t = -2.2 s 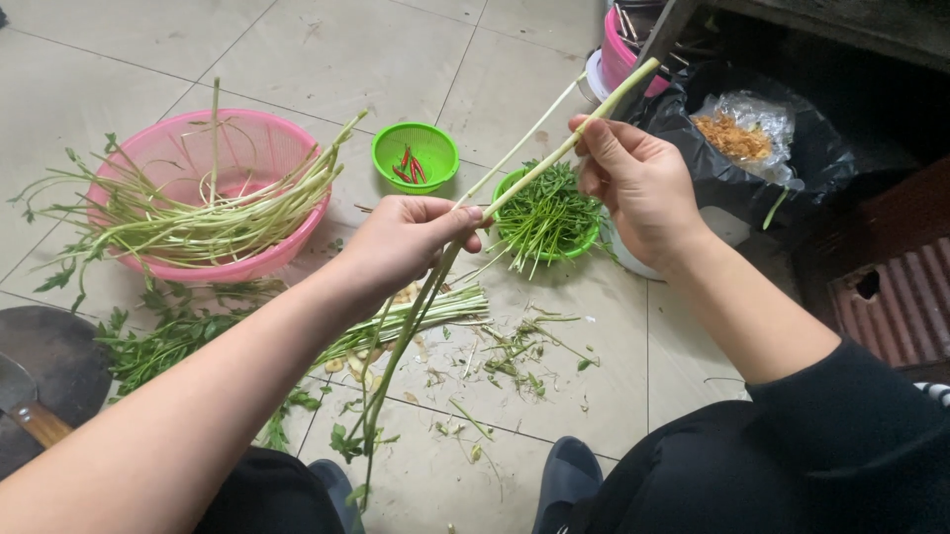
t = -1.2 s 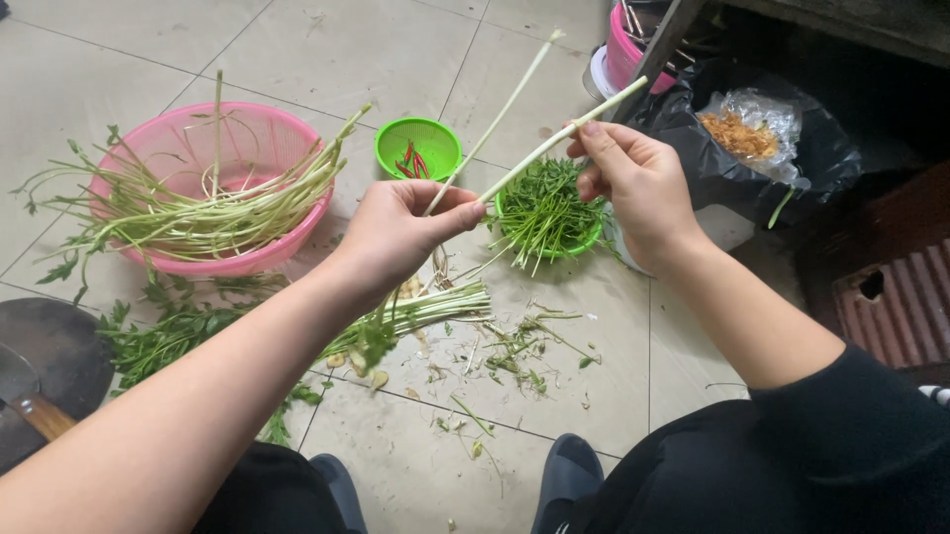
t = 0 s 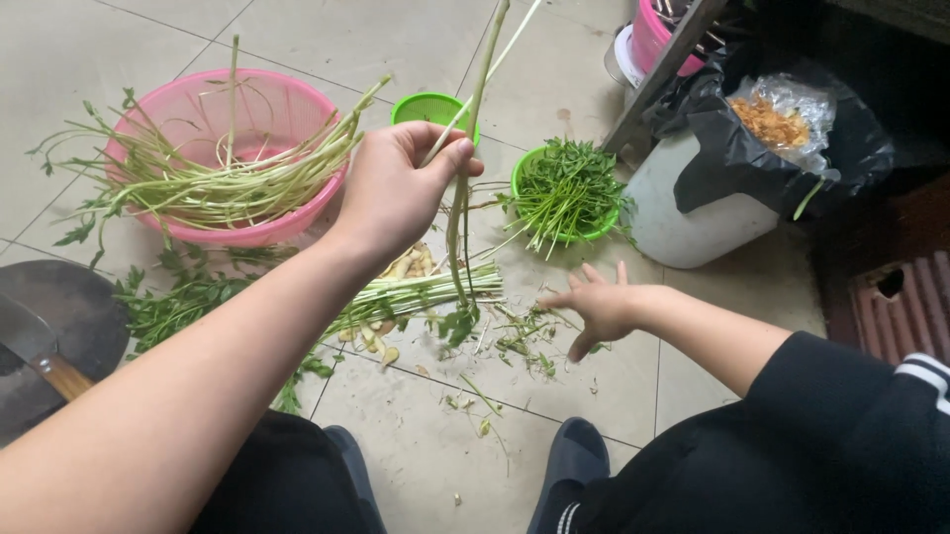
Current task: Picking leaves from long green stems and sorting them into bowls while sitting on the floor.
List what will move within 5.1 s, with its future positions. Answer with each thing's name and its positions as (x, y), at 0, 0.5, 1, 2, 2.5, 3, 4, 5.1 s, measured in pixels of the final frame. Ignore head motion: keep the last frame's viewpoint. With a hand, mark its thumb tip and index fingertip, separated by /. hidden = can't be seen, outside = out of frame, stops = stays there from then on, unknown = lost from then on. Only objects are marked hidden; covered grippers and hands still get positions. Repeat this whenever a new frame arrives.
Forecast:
forked pale green celery stalk: (466, 151) (468, 155) (494, 167) (404, 121) (409, 120) (425, 120) (434, 118) (185, 218)
bunch of leafy celery sprigs: hidden hidden hidden (545, 306) (561, 324) (536, 326) (543, 325) (618, 238)
left hand: (469, 149)/(475, 143) (472, 142)/(477, 144) (497, 154)/(502, 155) (400, 83)/(419, 78) (358, 61)/(372, 57) (352, 62)/(366, 59) (359, 71)/(370, 68) (205, 39)/(230, 62)
right hand: (569, 364)/(538, 303) (567, 295)/(519, 237) (492, 208)/(485, 197) (539, 226)/(534, 231) (508, 282)/(505, 273) (486, 261)/(481, 261) (548, 197)/(543, 201) (609, 189)/(610, 187)

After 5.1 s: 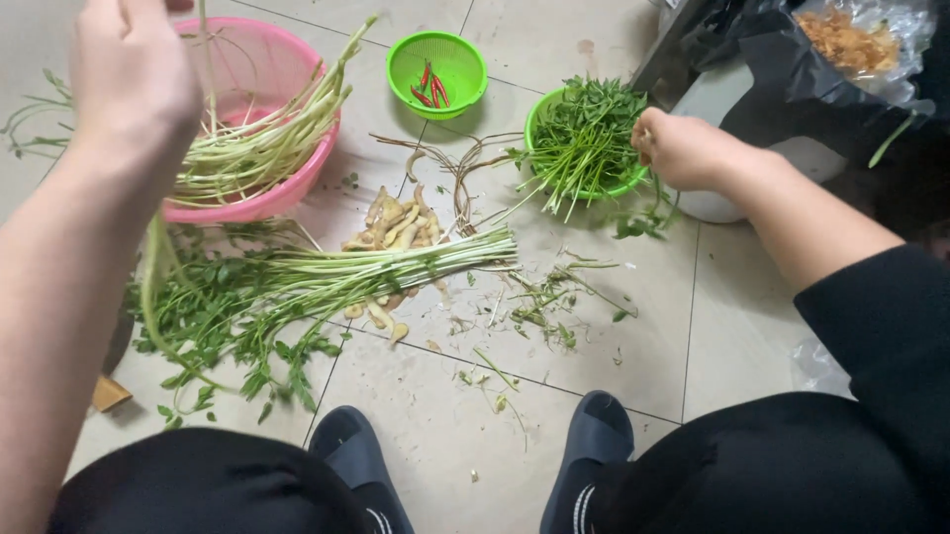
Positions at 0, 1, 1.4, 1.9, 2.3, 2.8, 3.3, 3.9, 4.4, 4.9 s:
forked pale green celery stalk: (156, 208) (143, 8) (227, 118) hidden hidden hidden hidden hidden hidden hidden
long green celery stalk: hidden hidden hidden hidden hidden (276, 124) outside (557, 105) (519, 68) (508, 76)
bunch of leafy celery sprigs: (650, 200) (595, 117) (595, 117) (595, 117) (595, 117) hidden hidden hidden hidden hidden
left hand: outside/(184, 14) (126, 6)/(128, 4) (259, 144)/(264, 141) (398, 230)/(398, 228) (403, 242)/(397, 241) (280, 127)/(293, 123) outside (555, 15)/(602, 32) outside (502, 9)/(508, 11)
right hand: (642, 146)/(643, 142) (552, 206)/(578, 168) (553, 268)/(558, 241) (502, 252)/(497, 250) (516, 270)/(510, 266) (601, 241)/(593, 230) (708, 52)/(602, 17) (570, 146)/(518, 143) (557, 101)/(532, 125) (543, 135)/(517, 112)

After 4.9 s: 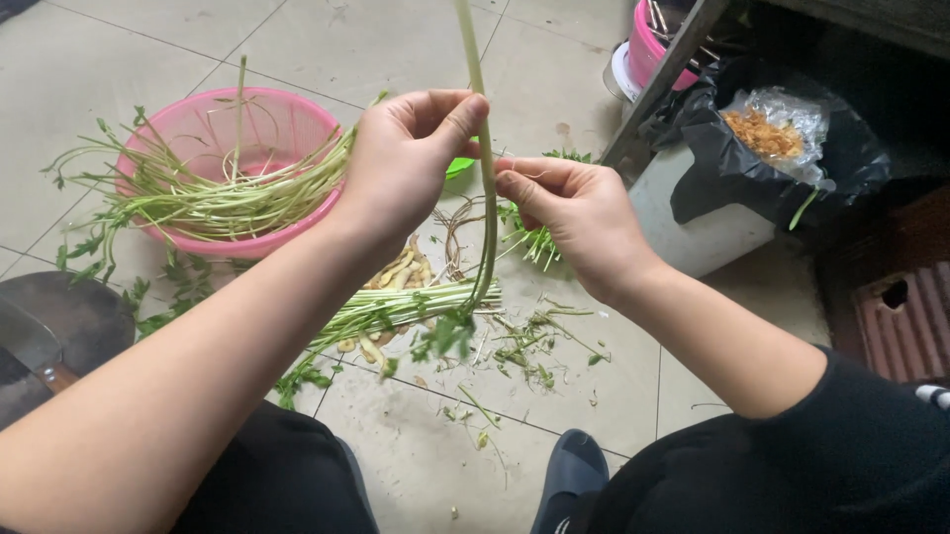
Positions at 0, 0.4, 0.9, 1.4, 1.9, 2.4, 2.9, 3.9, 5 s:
long green celery stalk: (485, 148) (493, 158) (455, 154) (461, 160) (465, 154) (478, 161) (500, 168) (451, 170) (386, 131)
leafy celery sprig: hidden hidden hidden hidden hidden hidden (562, 302) (620, 296) (567, 291)
left hand: (481, 113)/(486, 112) (488, 120)/(495, 117) (455, 107)/(469, 107) (467, 113)/(480, 112) (467, 108)/(481, 107) (475, 112)/(488, 109) (502, 169)/(506, 167) (453, 106)/(469, 102) (285, 76)/(298, 90)
right hand: (506, 183)/(491, 170) (514, 175)/(502, 190) (598, 327)/(585, 257) (626, 279)/(571, 263) (561, 301)/(537, 232) (486, 204)/(467, 189) (508, 184)/(508, 196) (529, 205)/(522, 207) (524, 251)/(516, 217)

